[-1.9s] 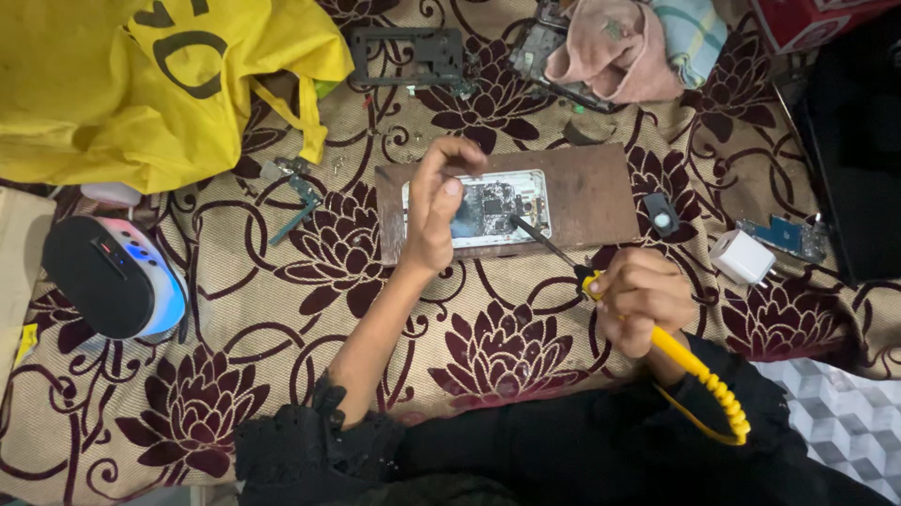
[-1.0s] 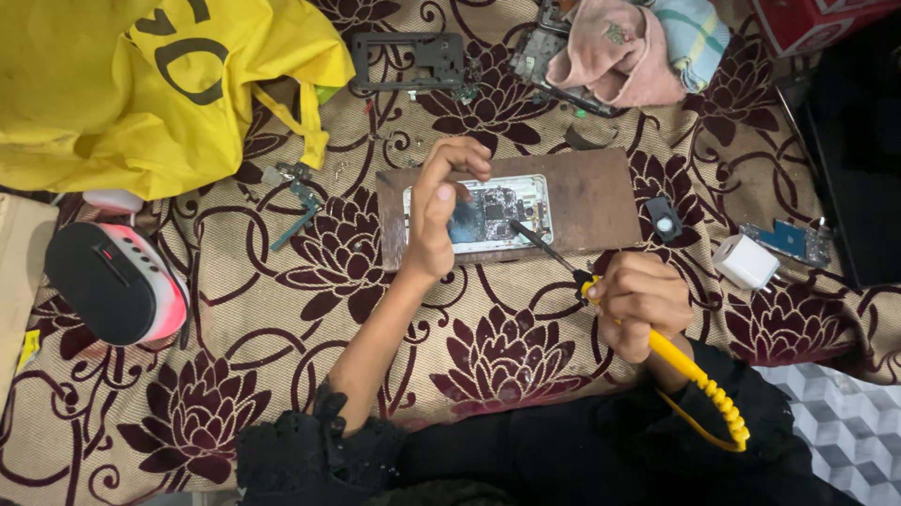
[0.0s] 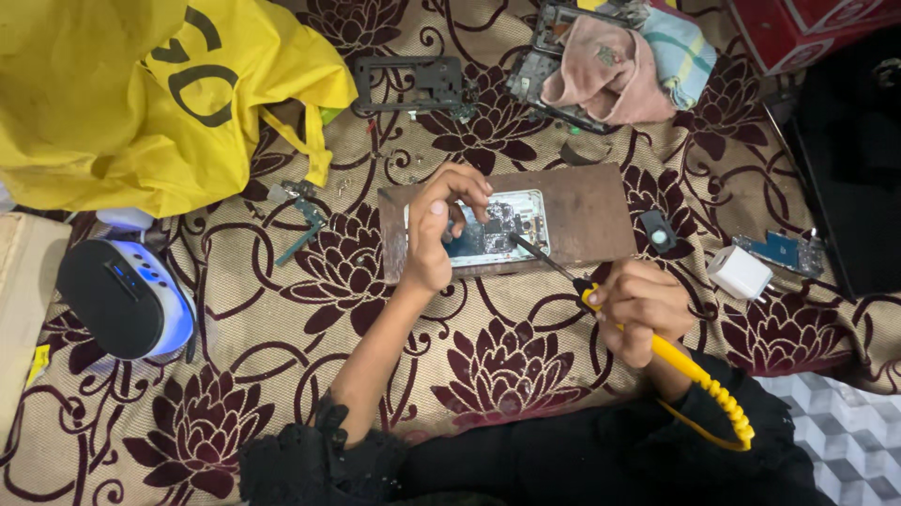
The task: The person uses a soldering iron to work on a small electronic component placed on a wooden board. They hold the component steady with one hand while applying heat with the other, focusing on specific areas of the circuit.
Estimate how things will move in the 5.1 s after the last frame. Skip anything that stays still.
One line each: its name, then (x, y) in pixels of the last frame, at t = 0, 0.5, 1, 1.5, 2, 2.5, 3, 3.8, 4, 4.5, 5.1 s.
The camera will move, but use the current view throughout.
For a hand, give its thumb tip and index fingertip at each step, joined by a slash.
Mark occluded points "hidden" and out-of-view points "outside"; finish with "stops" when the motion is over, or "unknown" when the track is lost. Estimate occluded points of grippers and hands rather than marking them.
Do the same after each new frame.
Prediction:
left hand: (440, 203)/(478, 206) (444, 204)/(481, 209) (437, 202)/(478, 216) (435, 201)/(472, 222) (428, 198)/(467, 219) (432, 197)/(469, 220) (433, 197)/(472, 218) (437, 196)/(474, 221) (442, 198)/(476, 222) (445, 204)/(482, 224) (448, 206)/(485, 225)
right hand: (634, 313)/(614, 315) (633, 310)/(611, 314) (625, 305)/(612, 309) (624, 293)/(622, 301) (642, 304)/(621, 308) (641, 306)/(619, 311) (624, 308)/(616, 316) (610, 322)/(597, 331) (618, 323)/(600, 330) (634, 305)/(611, 312) (628, 304)/(603, 309)

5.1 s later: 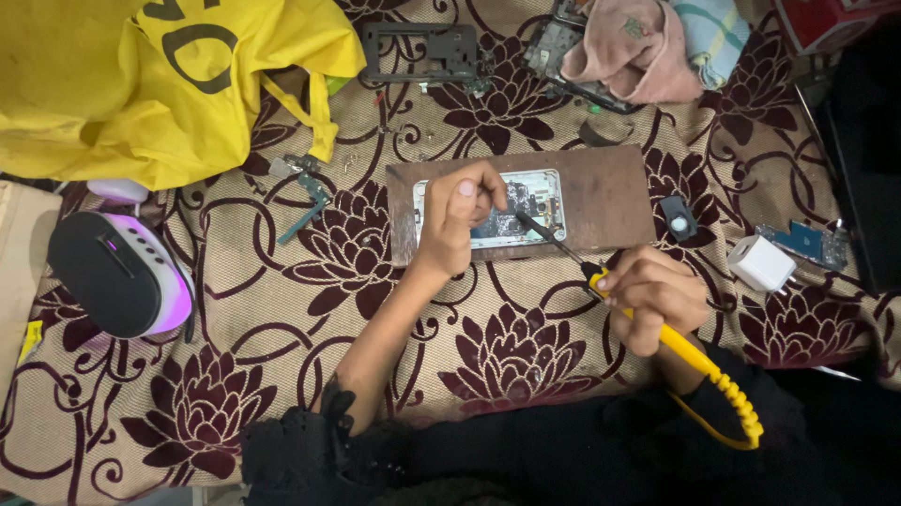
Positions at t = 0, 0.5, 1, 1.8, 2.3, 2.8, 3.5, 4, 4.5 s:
yellow soldering iron: (615, 295) (617, 293) (617, 290) (617, 285) (616, 283) (632, 266) (622, 211) (645, 194) (640, 199)
right hand: (651, 294)/(623, 297) (632, 288)/(622, 293) (648, 286)/(624, 299) (636, 267)/(629, 283) (634, 268)/(632, 286) (662, 247)/(637, 256) (634, 188)/(616, 203) (682, 158)/(659, 180) (674, 167)/(654, 186)

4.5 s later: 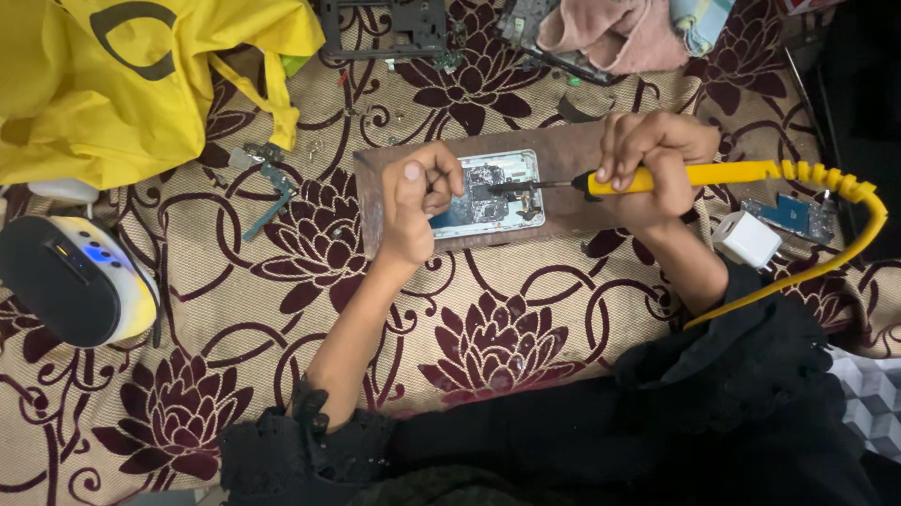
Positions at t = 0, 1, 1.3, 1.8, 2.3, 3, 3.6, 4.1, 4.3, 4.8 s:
yellow soldering iron: (617, 181) (622, 191) (617, 205) (613, 208) (604, 206) (629, 144) (678, 105) (636, 134) (635, 144) (625, 175)
right hand: (652, 146)/(631, 167) (662, 154)/(637, 180) (644, 189)/(624, 209) (635, 195)/(619, 210) (625, 186)/(612, 205) (665, 111)/(639, 123) (754, 65)/(730, 80) (683, 96)/(674, 107) (682, 103)/(672, 115) (661, 140)/(644, 163)

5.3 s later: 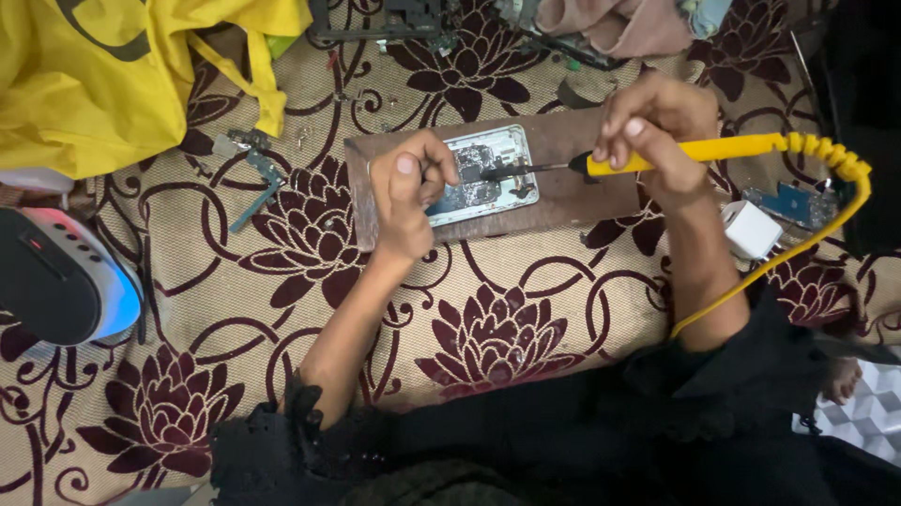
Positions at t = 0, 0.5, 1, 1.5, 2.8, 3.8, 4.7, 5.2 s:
yellow soldering iron: (619, 162) (622, 178) (635, 183) (622, 182) (627, 183) (626, 176) stops
left hand: (402, 162)/(448, 180) (400, 164)/(447, 181) (400, 160)/(446, 181) (402, 162)/(448, 178) (404, 157)/(449, 178) (403, 158)/(447, 178) (410, 139)/(450, 166) (399, 145)/(446, 169)
right hand: (634, 125)/(618, 127) (634, 163)/(615, 156) (658, 168)/(639, 162) (642, 166)/(625, 162) (645, 166)/(632, 164) (648, 164)/(628, 159) stops

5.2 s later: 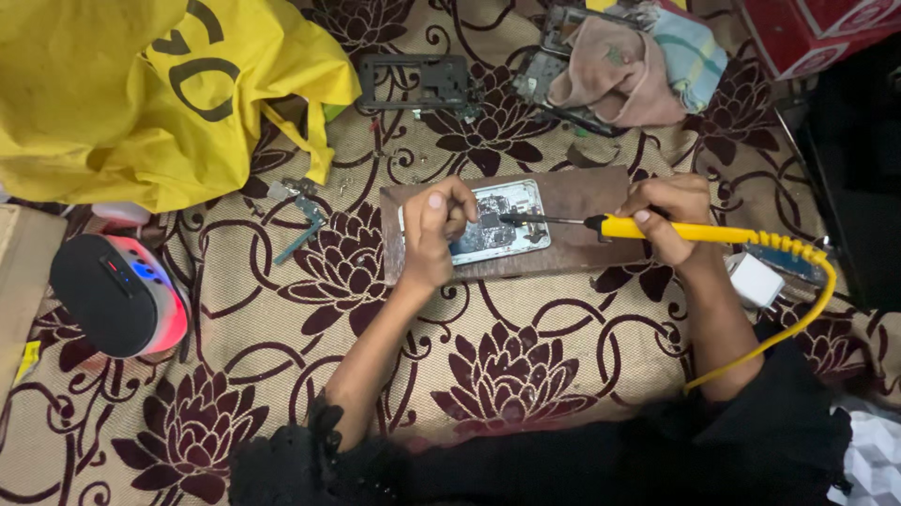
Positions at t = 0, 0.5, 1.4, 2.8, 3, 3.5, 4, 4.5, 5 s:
yellow soldering iron: (628, 228) (634, 221) (626, 224) (618, 240) (613, 248) (613, 242) (611, 238) (612, 239) (615, 232)
right hand: (641, 218)/(633, 213) (648, 210)/(639, 207) (635, 214)/(630, 213) (626, 233)/(637, 234) (625, 248)/(637, 247) (624, 237)/(628, 237) (622, 228)/(620, 230) (626, 232)/(630, 233) (625, 220)/(627, 226)

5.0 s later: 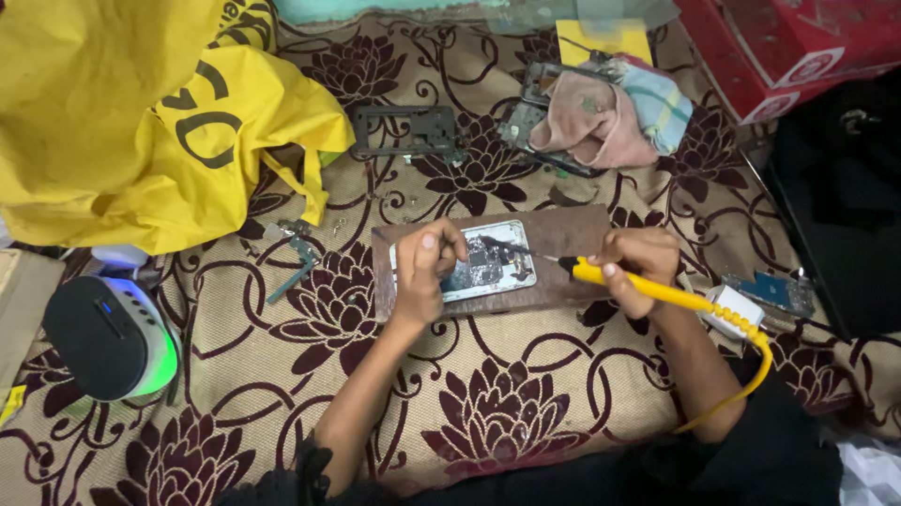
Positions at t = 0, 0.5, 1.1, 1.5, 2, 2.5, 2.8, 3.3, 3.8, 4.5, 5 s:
yellow soldering iron: (600, 275) (595, 280) (592, 283) (591, 289) stops
right hand: (608, 265)/(611, 270) (604, 275)/(610, 275) (601, 276)/(598, 272) (600, 285)/(606, 284) (593, 293)/(611, 295) (591, 297)/(597, 295) (589, 300)/(595, 296) (594, 298)/(592, 291) (597, 289)/(596, 287) stops

